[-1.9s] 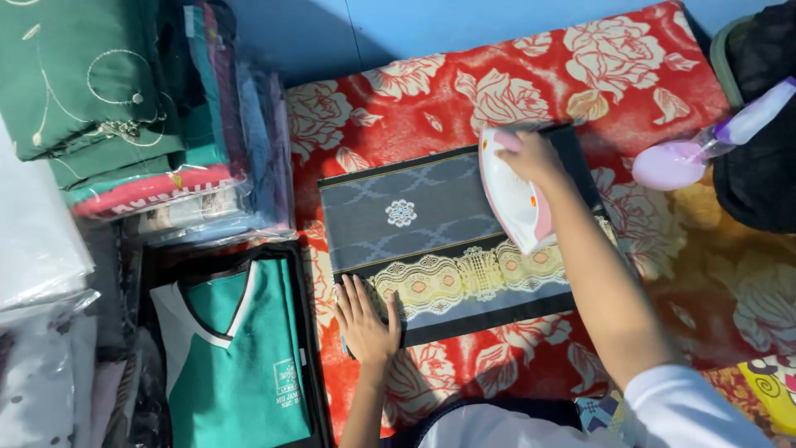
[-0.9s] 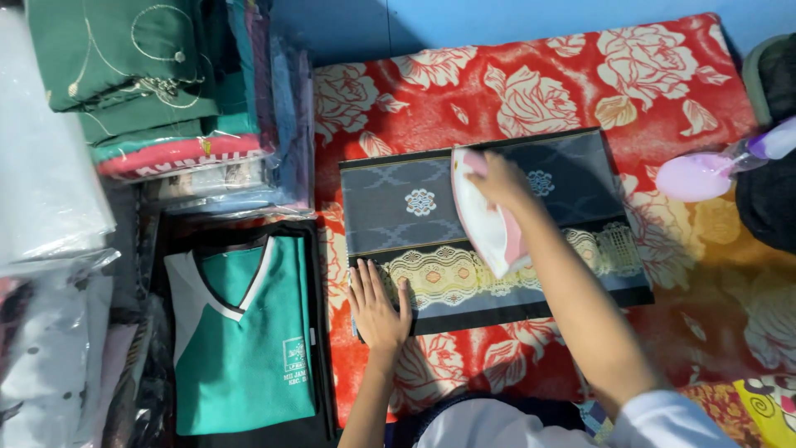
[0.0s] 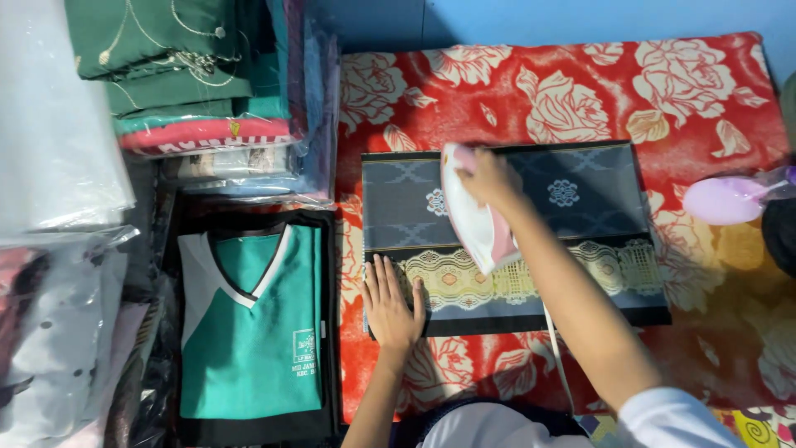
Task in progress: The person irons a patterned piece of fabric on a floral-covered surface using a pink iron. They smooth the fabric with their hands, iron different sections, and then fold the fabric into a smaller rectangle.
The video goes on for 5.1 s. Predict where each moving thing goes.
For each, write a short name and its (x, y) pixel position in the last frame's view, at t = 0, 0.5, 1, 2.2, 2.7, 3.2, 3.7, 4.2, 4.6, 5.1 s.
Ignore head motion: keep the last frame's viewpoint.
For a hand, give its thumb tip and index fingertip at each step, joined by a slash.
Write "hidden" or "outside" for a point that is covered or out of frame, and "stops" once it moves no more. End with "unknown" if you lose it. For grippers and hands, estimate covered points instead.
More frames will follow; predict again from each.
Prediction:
pink and white iron: (478, 209) (472, 234) (432, 199) (734, 310) (765, 309) stops
grey patterned fabric: (512, 239) (512, 239) (512, 239) (512, 239) (504, 231) (509, 235) (531, 249) (523, 245) (533, 244) (625, 194)
left hand: (418, 283)/(386, 258) (420, 282)/(386, 258) (412, 284)/(380, 259) (418, 272)/(379, 248) (375, 274)/(357, 277) (383, 281)/(378, 293) (444, 297)/(411, 268) (466, 340)/(438, 292) (409, 274)/(387, 274) (665, 194)/(629, 130)
right hand: (458, 175)/(470, 168) (441, 224)/(435, 198) (384, 178)/(395, 161) (722, 252)/(755, 264) (618, 244)/(651, 250) (630, 236)/(644, 230) (652, 233)/(662, 223) (645, 248)/(687, 232) (507, 270)/(521, 237) (561, 270)/(557, 245)

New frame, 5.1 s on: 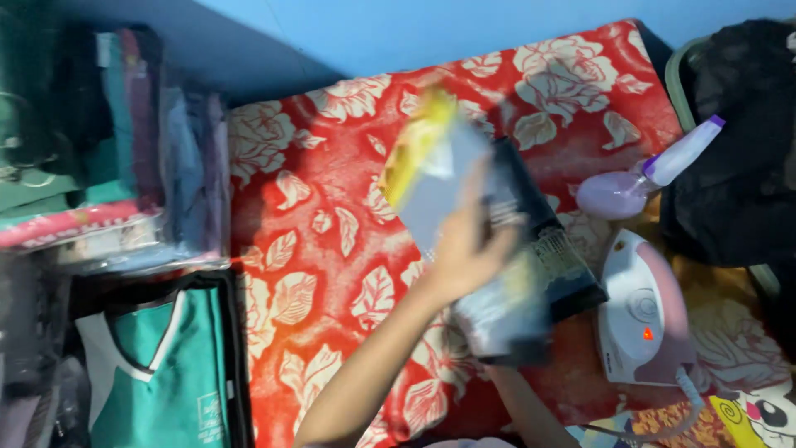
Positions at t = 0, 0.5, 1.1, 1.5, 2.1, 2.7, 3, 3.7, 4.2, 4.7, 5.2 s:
grey patterned fabric: (485, 230) (515, 242) (479, 324) (429, 127) (433, 291) (431, 302) (432, 302) (430, 298) (431, 302) (427, 307) (429, 308)
left hand: (513, 228)/(477, 168) (434, 181)/(421, 174) (331, 211)/(320, 241) (269, 190)/(272, 208) (355, 320)/(340, 323) (355, 316)/(341, 310) (350, 309)/(338, 305) (350, 287)/(339, 289) (346, 287)/(330, 279) (369, 332)/(365, 308) (394, 388)/(400, 362)
right hand: (472, 302)/(469, 275) (495, 339)/(499, 326) (636, 246)/(629, 243) (580, 176)/(585, 169) (517, 289)/(533, 287) (513, 281)/(524, 276) (510, 274)/(524, 269) (462, 327)/(452, 321) (515, 287)/(541, 275) (499, 305)/(509, 285) (486, 367)/(458, 351)

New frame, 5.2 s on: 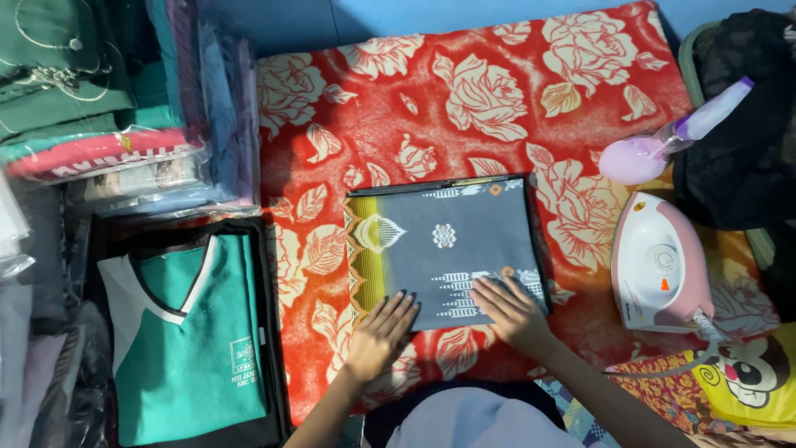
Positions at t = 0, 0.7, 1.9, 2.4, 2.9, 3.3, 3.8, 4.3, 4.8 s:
grey patterned fabric: (445, 253) (470, 312) (444, 209) (461, 245) (468, 251) (465, 244) (464, 241) (473, 236) (480, 259)
left hand: (407, 331)/(415, 305) (373, 265)/(361, 249) (392, 255)/(353, 242) (383, 294)/(373, 295) (421, 306)/(441, 290) (380, 211)/(378, 209) (383, 244)/(373, 255) (374, 277)/(381, 269) (342, 166)/(341, 193)
right hand: (500, 307)/(473, 293) (558, 240)/(563, 216) (503, 236)/(543, 217) (535, 269)/(563, 247) (510, 232)/(501, 219) (530, 196)/(544, 187) (523, 213)/(537, 212) (574, 265)/(577, 268) (612, 167)/(611, 171)

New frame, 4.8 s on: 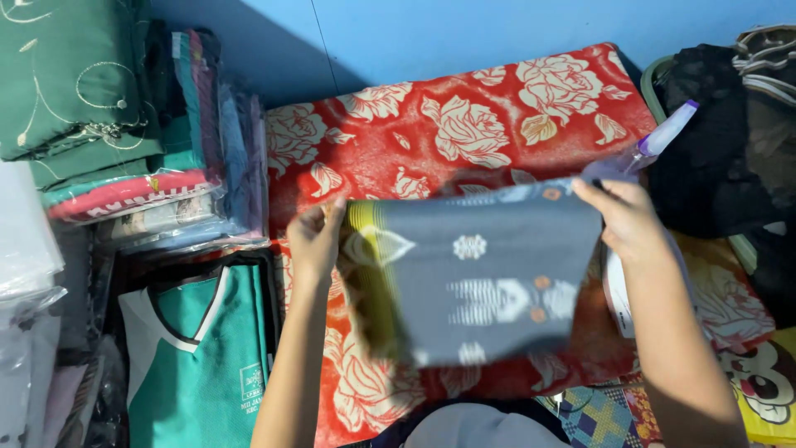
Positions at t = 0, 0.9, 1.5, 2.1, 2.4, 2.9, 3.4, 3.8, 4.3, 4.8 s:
pink and white iron: (619, 292) (619, 292) (619, 292) (619, 292) (619, 292) (619, 292) (619, 292) (637, 264) (452, 287) (395, 256)
grey patterned fabric: (466, 274) (445, 265) (449, 263) (453, 253) (478, 276) (468, 217) (457, 241) stops
left hand: (338, 198)/(337, 222) (372, 306)/(364, 317) (440, 320)/(433, 285) (402, 303)/(414, 288) (389, 278)/(387, 279) (406, 289)/(416, 273) (443, 294)/(432, 263) (387, 304)/(366, 278) (365, 308)/(359, 286) (362, 276)/(356, 256)
right hand: (577, 185)/(577, 188) (530, 277)/(542, 287) (444, 314)/(443, 276) (509, 308)/(488, 282) (550, 267)/(539, 247) (561, 249)/(536, 233) (453, 282)/(452, 256) (644, 266)/(688, 256) (469, 282)/(477, 265) (397, 241)/(412, 229)

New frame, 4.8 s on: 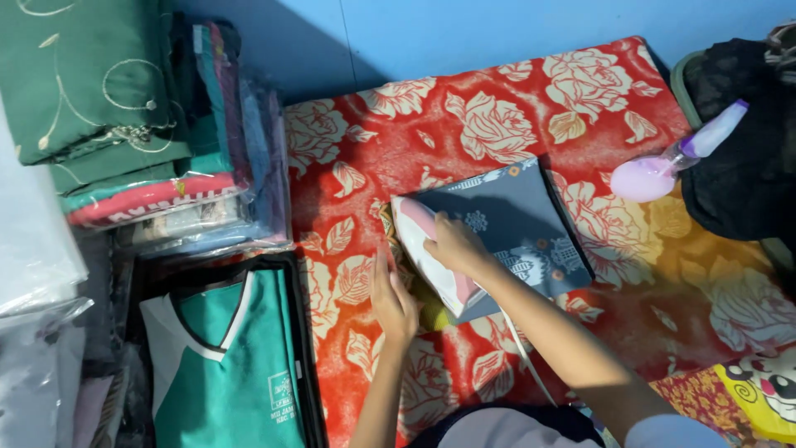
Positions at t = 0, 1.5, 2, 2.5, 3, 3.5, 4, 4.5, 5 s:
pink and white iron: (435, 255) (656, 272) stops
grey patterned fabric: (491, 239) (494, 238) (528, 276) (515, 279) (524, 209) (500, 292) (494, 292) (478, 252) (480, 246)
left hand: (393, 274)/(385, 253) (428, 284)/(416, 300) (449, 285)/(432, 287) (461, 248)/(440, 236) (445, 231)/(414, 214) (410, 317)/(420, 294) (421, 317)/(432, 307) (411, 260)/(402, 274) (409, 261)/(413, 253)
right hand: (425, 237)/(440, 224) (486, 318)/(485, 276) (579, 332)/(578, 300) (541, 278)/(577, 247) (567, 213)/(604, 156) (563, 324)/(551, 295) (536, 299)/(522, 288) (523, 248)/(533, 251) (501, 242)/(502, 237)

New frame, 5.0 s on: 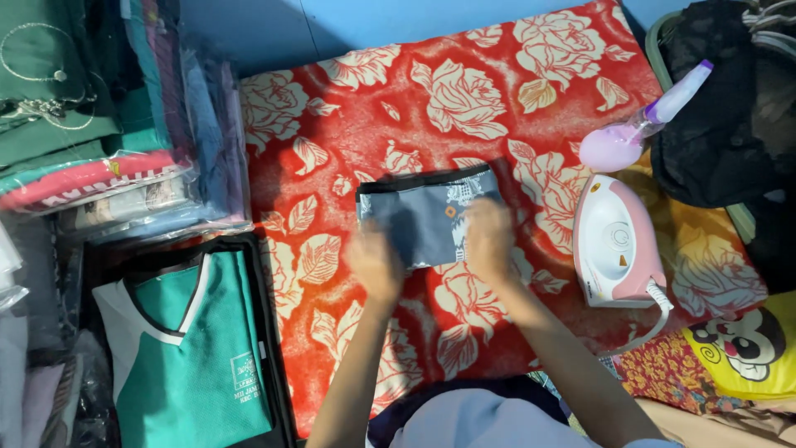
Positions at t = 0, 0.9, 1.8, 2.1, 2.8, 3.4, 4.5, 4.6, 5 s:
pink and white iron: (616, 241) (616, 241) (616, 241) (618, 247) (404, 257) (516, 225) (606, 255) stops
grey patterned fabric: (432, 219) (434, 220) (452, 255) (442, 253) (442, 253) (442, 253) (495, 192) (483, 205) (453, 241)
left hand: (375, 237)/(379, 229) (394, 225)/(364, 232) (408, 269)/(384, 235) (371, 273)/(359, 247) (357, 284)/(346, 257) (424, 275)/(410, 243) (464, 215)/(462, 182) (480, 247)/(499, 238) (459, 284)/(446, 263)
right hand: (469, 215)/(470, 210) (475, 197)/(505, 199) (511, 205)/(531, 177) (622, 241)/(648, 227) (399, 247)/(405, 225) (519, 208)/(533, 193) (609, 244)/(629, 239) (611, 242)/(629, 239) (613, 236)/(643, 237)

